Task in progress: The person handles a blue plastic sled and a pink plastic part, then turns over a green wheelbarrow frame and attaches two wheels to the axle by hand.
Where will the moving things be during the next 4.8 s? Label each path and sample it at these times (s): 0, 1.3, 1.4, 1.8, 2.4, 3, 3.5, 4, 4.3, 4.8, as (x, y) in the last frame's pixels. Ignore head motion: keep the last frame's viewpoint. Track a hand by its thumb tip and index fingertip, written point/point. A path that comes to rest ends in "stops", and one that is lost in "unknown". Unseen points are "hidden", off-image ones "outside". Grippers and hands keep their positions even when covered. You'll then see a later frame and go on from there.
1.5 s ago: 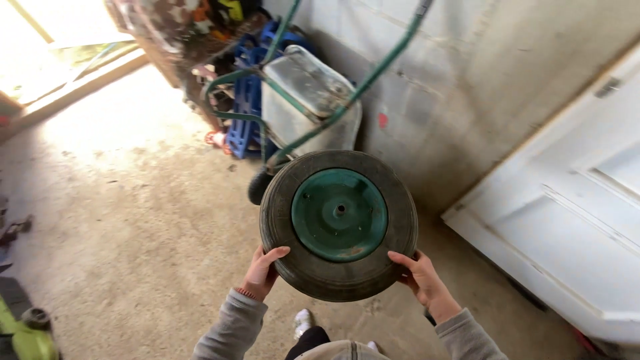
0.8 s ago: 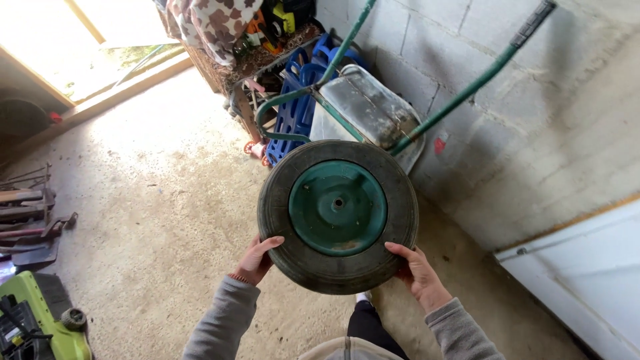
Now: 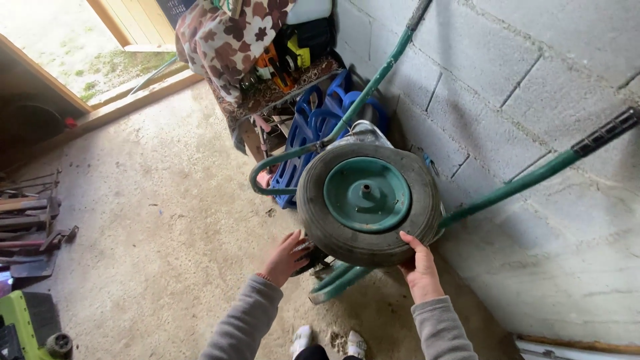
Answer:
wheelbarrow wheel with green hub: (367, 202) (373, 162) (374, 163) (375, 156) (370, 156) stops
left hand: (301, 227)/(299, 231) (303, 195)/(309, 198) (305, 196)/(312, 199) (304, 197)/(311, 200) (314, 209)/(321, 212) (363, 266)/(372, 269) outside outside outside outside
right hand: (398, 228)/(410, 232) (382, 181)/(401, 197) (374, 183)/(390, 192) (380, 175)/(395, 184) (375, 186)/(386, 196) (408, 335)/(407, 331) outside outside outside outside

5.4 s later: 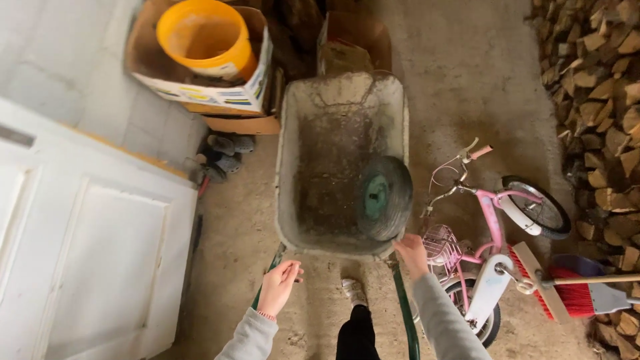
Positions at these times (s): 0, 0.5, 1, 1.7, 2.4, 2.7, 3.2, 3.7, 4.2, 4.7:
dirty wheelbarrow wheel with dark green hub: (383, 198) (384, 197) (385, 199) (362, 198) (282, 246) (260, 302) outside outside outside outside
left hand: (296, 266)/(301, 265) (340, 222)/(339, 221) (337, 218)/(338, 218) (317, 228)/(319, 229) (210, 281)/(232, 291) outside outside outside outside outside
right hand: (393, 241)/(405, 236) (392, 200)/(417, 197) (387, 194)/(418, 192) (357, 198)/(377, 179) (292, 276)/(260, 257) (264, 343)/outside outside outside outside outside

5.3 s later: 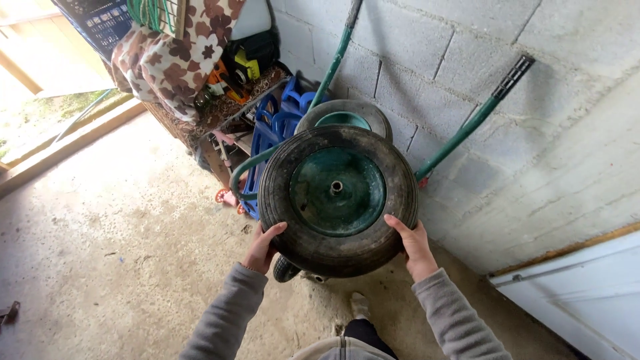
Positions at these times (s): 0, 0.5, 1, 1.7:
dirty wheelbarrow wheel with dark green hub: (338, 198) (339, 136) (339, 129) (338, 128)
left hand: (288, 221)/(278, 211) (302, 155)/(291, 157) (306, 147)/(297, 154) (301, 147)/(292, 156)
right hand: (385, 212)/(401, 214) (377, 139)/(390, 144) (373, 125)/(381, 132) (386, 124)/(388, 136)

